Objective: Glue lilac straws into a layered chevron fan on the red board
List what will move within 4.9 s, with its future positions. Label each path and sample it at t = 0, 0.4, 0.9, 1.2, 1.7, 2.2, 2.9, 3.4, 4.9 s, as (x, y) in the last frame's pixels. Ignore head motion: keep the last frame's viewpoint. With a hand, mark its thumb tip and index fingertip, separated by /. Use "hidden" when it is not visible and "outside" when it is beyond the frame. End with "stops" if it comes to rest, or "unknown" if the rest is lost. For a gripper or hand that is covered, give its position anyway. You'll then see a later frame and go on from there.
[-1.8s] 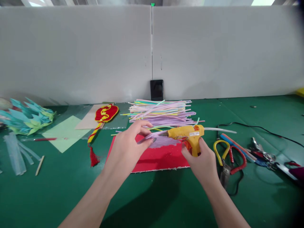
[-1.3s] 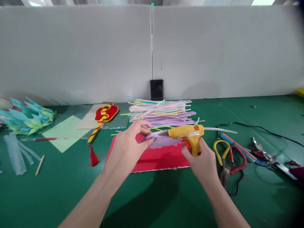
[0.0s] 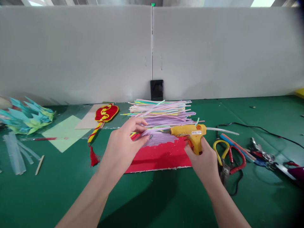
lilac straw chevron fan: (158, 138) (159, 139) (160, 140) (160, 140) (159, 139) (158, 138) (157, 138) (157, 137) (152, 134)
left hand: (146, 135)/(145, 126) (149, 136)/(150, 128) (151, 138)/(152, 130) (152, 138)/(153, 130) (148, 137)/(148, 128) (147, 135)/(146, 127) (147, 135)/(146, 127) (146, 134)/(145, 126) (140, 131)/(139, 123)

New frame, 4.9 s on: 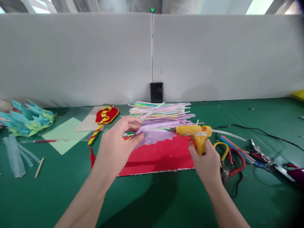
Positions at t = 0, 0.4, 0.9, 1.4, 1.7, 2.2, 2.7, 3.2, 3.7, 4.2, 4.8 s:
yellow hot glue gun: (198, 133) (198, 133) (199, 133) (199, 133) (200, 133) (199, 133) (200, 133) (200, 133) (200, 133) (200, 133) (181, 140)
lilac straw chevron fan: (152, 136) (152, 135) (152, 135) (152, 135) (152, 136) (152, 136) (151, 135) (150, 134) (149, 134) (148, 134) (142, 134)
left hand: (140, 133)/(140, 125) (140, 133)/(140, 125) (141, 132)/(139, 124) (140, 133)/(140, 124) (140, 134)/(140, 124) (141, 134)/(141, 125) (141, 132)/(139, 124) (141, 132)/(138, 123) (139, 132)/(137, 123) (139, 131)/(137, 123) (132, 129)/(129, 120)
right hand: (192, 145)/(199, 150) (192, 144)/(199, 150) (193, 144)/(200, 150) (193, 144)/(200, 149) (193, 145)/(199, 149) (192, 145)/(198, 149) (193, 144)/(200, 149) (193, 144)/(199, 148) (193, 144)/(199, 148) (193, 143)/(199, 148) (177, 146)/(185, 143)

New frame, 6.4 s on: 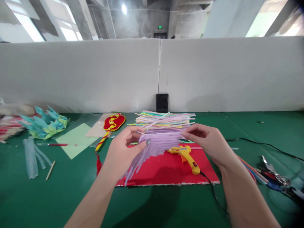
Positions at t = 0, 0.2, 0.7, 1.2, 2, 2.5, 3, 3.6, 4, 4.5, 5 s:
left hand: (144, 142)/(143, 133) (144, 142)/(143, 132) (145, 141)/(142, 132) (145, 140)/(142, 132) (145, 142)/(144, 136) (145, 142)/(144, 135) (145, 142)/(144, 135) (145, 142)/(144, 135) (146, 142)/(144, 135) (148, 143)/(148, 136) (148, 139)/(148, 136)
right hand: (182, 134)/(183, 135) (182, 133)/(183, 135) (182, 135)/(182, 136) (181, 136)/(181, 137) (181, 136)/(179, 137) (180, 138)/(179, 139) (180, 140)/(178, 141) (181, 140)/(179, 143) (180, 138)/(178, 139) (177, 144)/(180, 146) (178, 139)/(181, 144)

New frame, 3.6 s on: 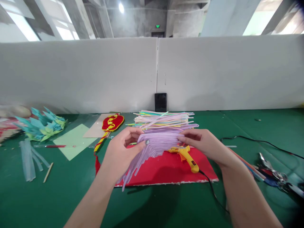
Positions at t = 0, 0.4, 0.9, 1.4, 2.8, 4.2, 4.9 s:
left hand: (144, 142)/(142, 135) (144, 142)/(142, 135) (147, 143)/(146, 135) (146, 139)/(147, 135) (149, 138)/(149, 138) (144, 135)/(143, 136) (143, 135)/(142, 136)

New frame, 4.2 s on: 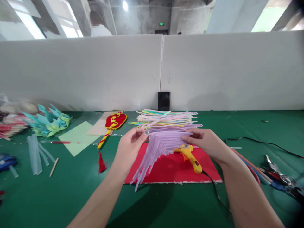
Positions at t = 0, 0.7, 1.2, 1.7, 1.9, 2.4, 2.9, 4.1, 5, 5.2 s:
lilac straw chevron fan: (157, 144) (158, 144) (158, 144) (159, 144) (159, 144) (159, 145) (159, 145) (161, 159) (163, 168) (163, 167)
left hand: (148, 133)/(147, 134) (146, 134)/(146, 135) (152, 138)/(152, 135) (154, 140)/(154, 131) (153, 140)/(155, 133) (152, 140)/(155, 135) (152, 140)/(155, 134) (156, 153)/(154, 144) (157, 163)/(156, 153) (156, 162)/(155, 151)
right hand: (181, 137)/(185, 142) (182, 137)/(185, 142) (181, 136)/(184, 142) (181, 136)/(183, 142) (181, 136)/(182, 142) (180, 138)/(181, 142) (181, 138)/(181, 141) (186, 143)/(181, 142) (188, 153)/(185, 150) (193, 153)/(193, 153)

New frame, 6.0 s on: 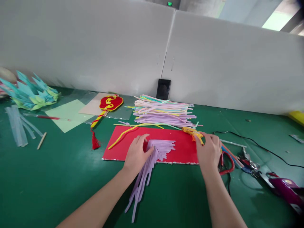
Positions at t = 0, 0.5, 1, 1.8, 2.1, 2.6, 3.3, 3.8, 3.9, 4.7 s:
left hand: (151, 146)/(149, 135) (148, 143)/(148, 140) (157, 155)/(160, 146) (154, 154)/(159, 146) (155, 153)/(159, 146) (155, 153)/(159, 146) (155, 153)/(160, 145) (156, 156)/(162, 145) stops
right hand: (196, 136)/(197, 133) (168, 144)/(168, 141) (169, 144)/(168, 141) (168, 144)/(168, 142) (175, 141)/(172, 140) (176, 140)/(174, 140) (175, 141)/(174, 139) (174, 141)/(175, 134) (174, 141)/(174, 134) (168, 145)/(165, 140)

